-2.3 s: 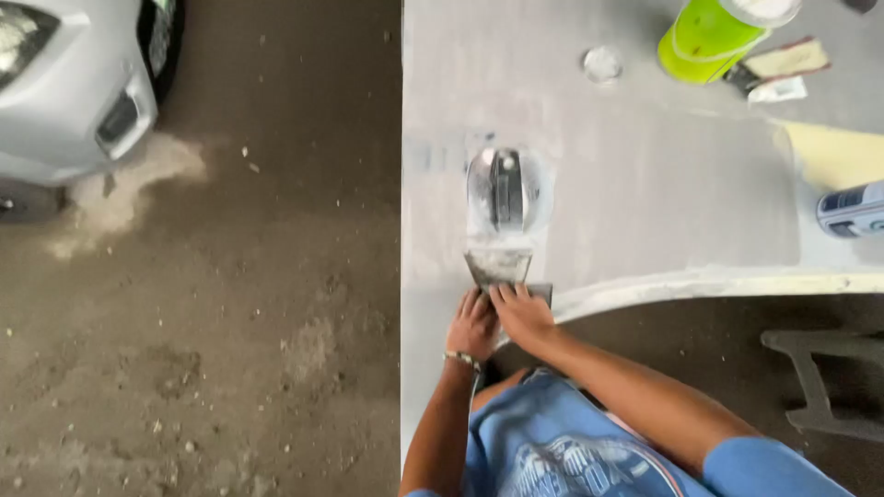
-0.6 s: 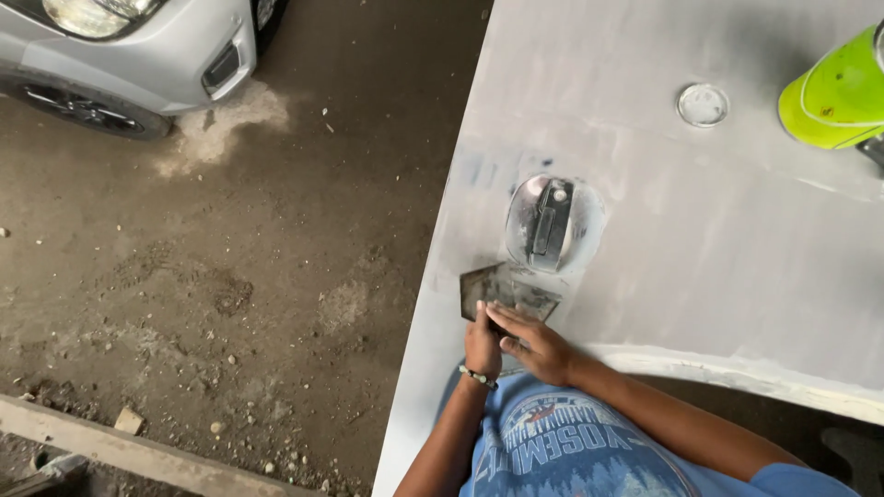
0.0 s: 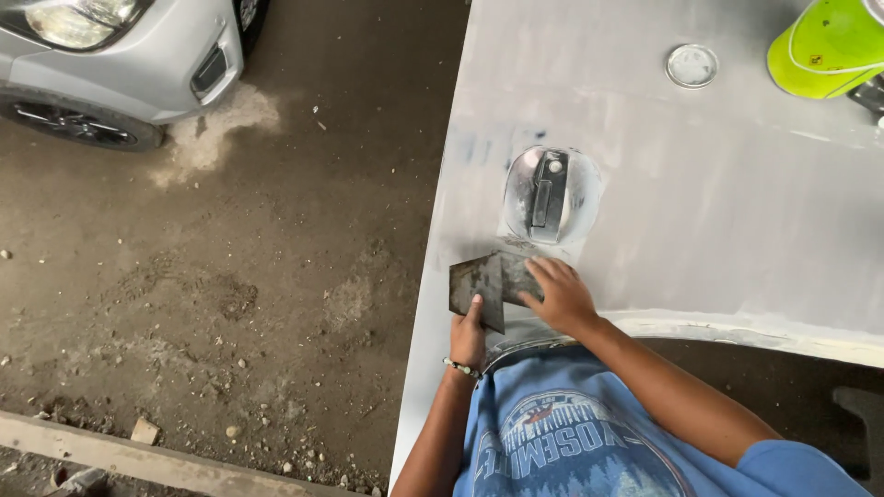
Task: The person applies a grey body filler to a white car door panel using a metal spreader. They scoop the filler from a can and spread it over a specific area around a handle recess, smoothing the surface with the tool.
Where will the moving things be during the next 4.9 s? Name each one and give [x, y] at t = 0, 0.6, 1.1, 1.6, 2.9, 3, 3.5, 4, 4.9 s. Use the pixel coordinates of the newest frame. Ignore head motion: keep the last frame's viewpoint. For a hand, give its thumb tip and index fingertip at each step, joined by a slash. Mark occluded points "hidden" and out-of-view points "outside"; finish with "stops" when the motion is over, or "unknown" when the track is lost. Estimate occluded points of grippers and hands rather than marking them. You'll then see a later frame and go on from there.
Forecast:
metal putty spreader: [475, 287] [468, 289] [493, 286] [489, 276] [480, 273] [494, 266] [480, 277] [480, 274] [474, 266]
metal putty spreader: [518, 277] [520, 284] [520, 287] [516, 288] [504, 267] [505, 285] [505, 271] [509, 291] [527, 295]
left hand: [476, 297]/[484, 289] [471, 303]/[473, 307] [507, 331]/[498, 310] [486, 326]/[491, 310] [485, 318]/[489, 298] [488, 319]/[490, 306] [490, 319]/[489, 301] [497, 313]/[480, 304] [484, 294]/[463, 263]
right hand: [521, 288]/[531, 255] [545, 299]/[535, 270] [525, 317]/[507, 291] [496, 317]/[482, 288] [486, 292]/[477, 257] [485, 295]/[474, 270] [488, 293]/[477, 257] [499, 315]/[488, 278] [507, 310]/[497, 285]

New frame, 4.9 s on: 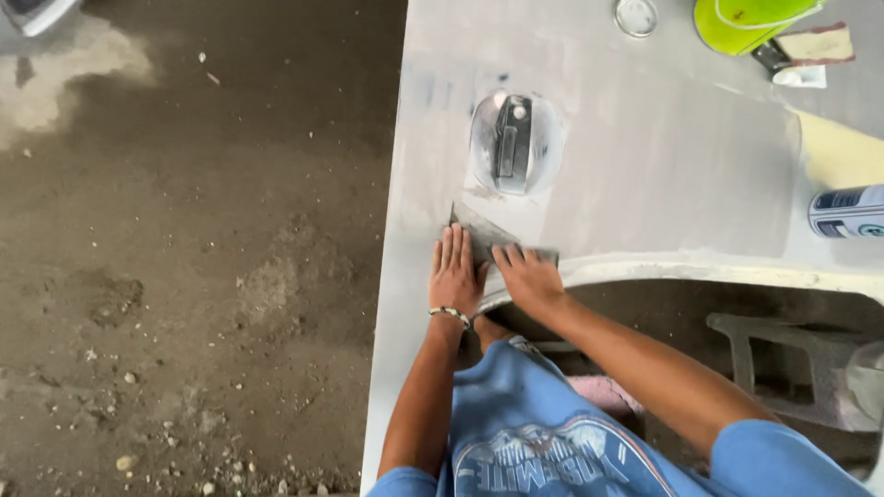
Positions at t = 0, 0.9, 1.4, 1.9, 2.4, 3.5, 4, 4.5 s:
metal putty spreader: [535, 257] [506, 266] [501, 254] [499, 253] [498, 258] [508, 237] [499, 208] [527, 248]
left hand: [487, 262]/[463, 231] [492, 258]/[467, 225] [488, 264]/[466, 230] [488, 261]/[465, 226] [487, 260]/[463, 227] [489, 275]/[448, 238] [502, 283]/[487, 249] [482, 255]/[477, 265]
right hand: [515, 274]/[501, 250] [510, 264]/[507, 237] [516, 260]/[514, 236] [519, 260]/[514, 240] [506, 262]/[501, 237] [480, 244]/[473, 217] [520, 228]/[505, 197] [534, 264]/[516, 238]

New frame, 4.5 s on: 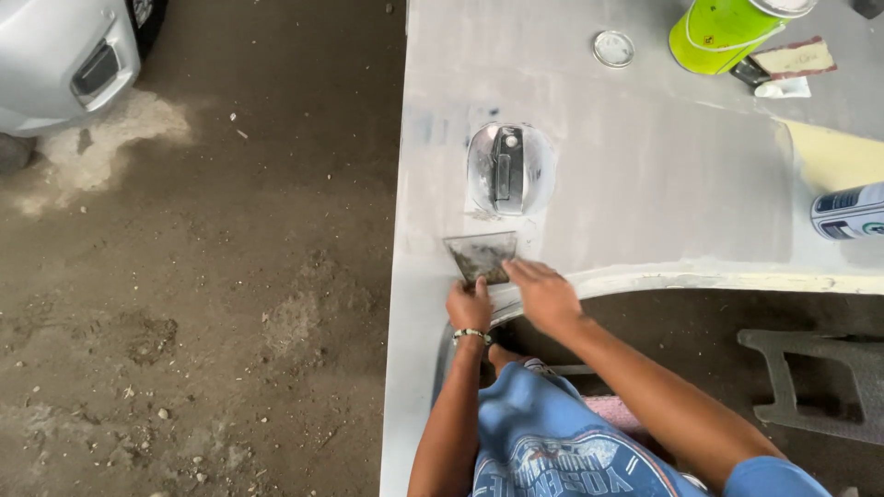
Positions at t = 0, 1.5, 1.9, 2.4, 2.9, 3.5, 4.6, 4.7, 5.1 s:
metal putty spreader: [521, 268] [513, 255] [517, 266] [511, 248] [498, 249] [510, 255] [509, 257] [505, 252] [506, 247]
right hand: [529, 283]/[510, 259] [484, 284]/[475, 256] [497, 285]/[483, 259] [483, 280]/[471, 245] [469, 272]/[455, 249] [485, 279]/[468, 252] [475, 276]/[466, 254] [475, 275]/[463, 250] [482, 271]/[469, 242]

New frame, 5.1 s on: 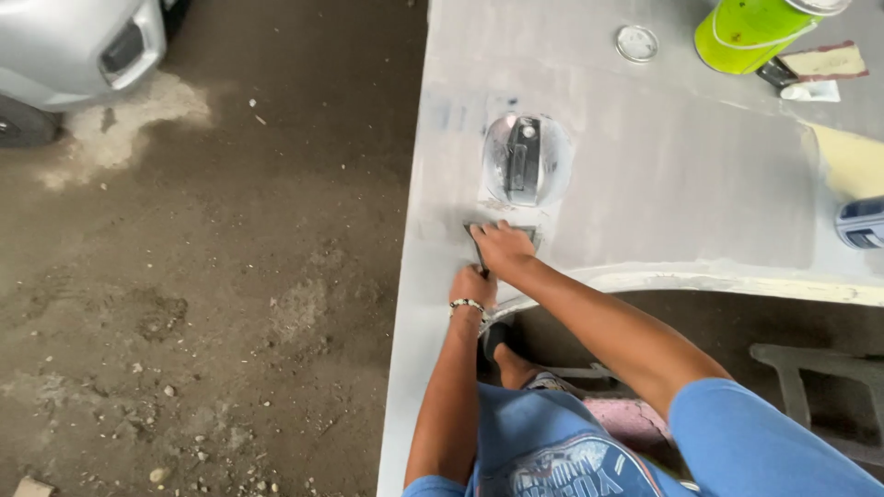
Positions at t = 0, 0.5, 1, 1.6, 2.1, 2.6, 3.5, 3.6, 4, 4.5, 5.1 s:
metal putty spreader: [482, 242] [496, 241] [487, 237] [489, 241] [494, 238] [490, 239] [486, 240] [490, 242] [487, 239] [474, 245] [405, 235]
metal putty spreader: [515, 236] [528, 259] [531, 246] [534, 245] [535, 253] [535, 253] [541, 245] [542, 253] [531, 203] [521, 194] [550, 196]
left hand: [492, 270]/[488, 280] [489, 263]/[483, 272] [491, 262]/[482, 270] [494, 266]/[485, 273] [493, 266]/[485, 272] [493, 267]/[483, 275] [492, 265]/[482, 276] [493, 265]/[485, 278] [473, 259]/[471, 266] [444, 236]/[449, 241] [400, 241]/[394, 240]
right hand: [491, 260]/[479, 230] [504, 276]/[489, 256] [499, 262]/[491, 236] [501, 263]/[493, 236] [505, 264]/[493, 238] [507, 265]/[498, 239] [519, 257]/[509, 228] [522, 265]/[507, 236] [538, 212]/[536, 201] [519, 155]/[504, 172] [559, 181]/[551, 183]

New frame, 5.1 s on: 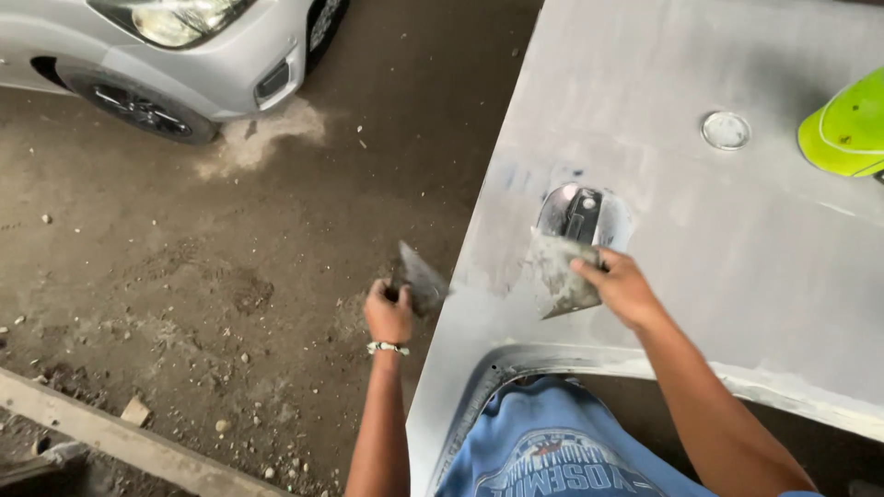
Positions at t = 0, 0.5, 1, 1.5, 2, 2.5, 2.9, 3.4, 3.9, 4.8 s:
metal putty spreader: [420, 282] [454, 309] [489, 324] [457, 298] [421, 292] [435, 324] [480, 326] [530, 368] [615, 348] [528, 276]
metal putty spreader: [565, 275] [492, 300] [510, 308] [428, 277] [389, 273] [404, 299] [454, 290] [570, 354] [648, 339] [540, 267]
left hand: [414, 286]/[409, 284] [433, 304]/[421, 316] [472, 313]/[478, 315] [431, 292]/[438, 294] [391, 292]/[400, 290] [406, 318]/[413, 315] [448, 308]/[456, 302] [509, 335]/[515, 324] [601, 336]/[584, 342] [556, 270]/[527, 245]
right hand: [574, 263]/[571, 261] [504, 302]/[511, 308] [520, 305]/[506, 308] [478, 293]/[504, 267] [456, 270]/[477, 237] [496, 314]/[496, 282] [440, 363]/[441, 332] [567, 339]/[558, 326] [661, 344]/[657, 353] [566, 251]/[554, 274]

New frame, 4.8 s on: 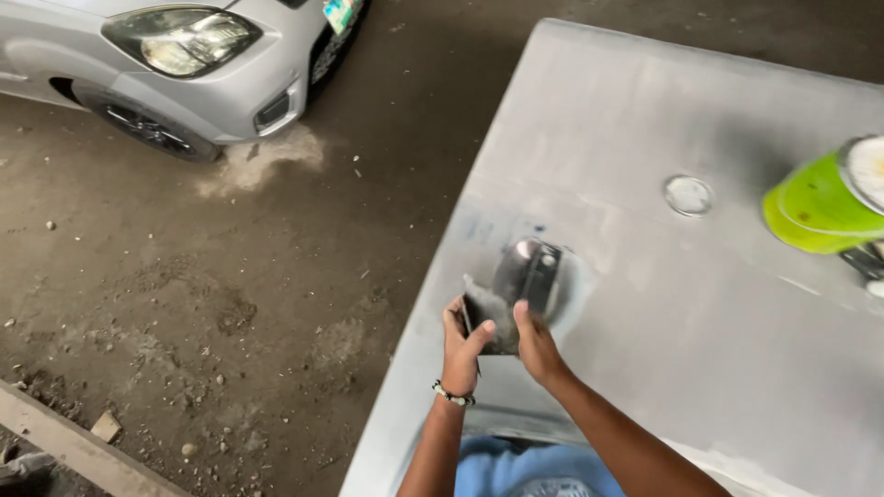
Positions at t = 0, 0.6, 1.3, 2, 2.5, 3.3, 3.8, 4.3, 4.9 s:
metal putty spreader: [470, 331] [390, 316] [437, 303] [660, 337] [702, 340] [648, 342] [662, 357] [707, 390] [770, 418]
metal putty spreader: [493, 319] hidden hidden [665, 389] [699, 387] [667, 397] [676, 394] [833, 442] outside
left hand: [494, 328]/[474, 299] [382, 296]/[390, 291] [439, 300]/[444, 285] [691, 352]/[677, 322] [706, 339]/[717, 336] [655, 328]/[655, 333] [646, 341]/[678, 366] [726, 382]/[745, 420] [790, 391]/[774, 398]
right hand: [518, 305]/[509, 325] [407, 289]/[411, 263] [485, 330]/[476, 342] [669, 387]/[677, 358] [705, 401]/[718, 366] [664, 420]/[681, 378] [675, 428]/[673, 375] [821, 449]/[826, 425] outside

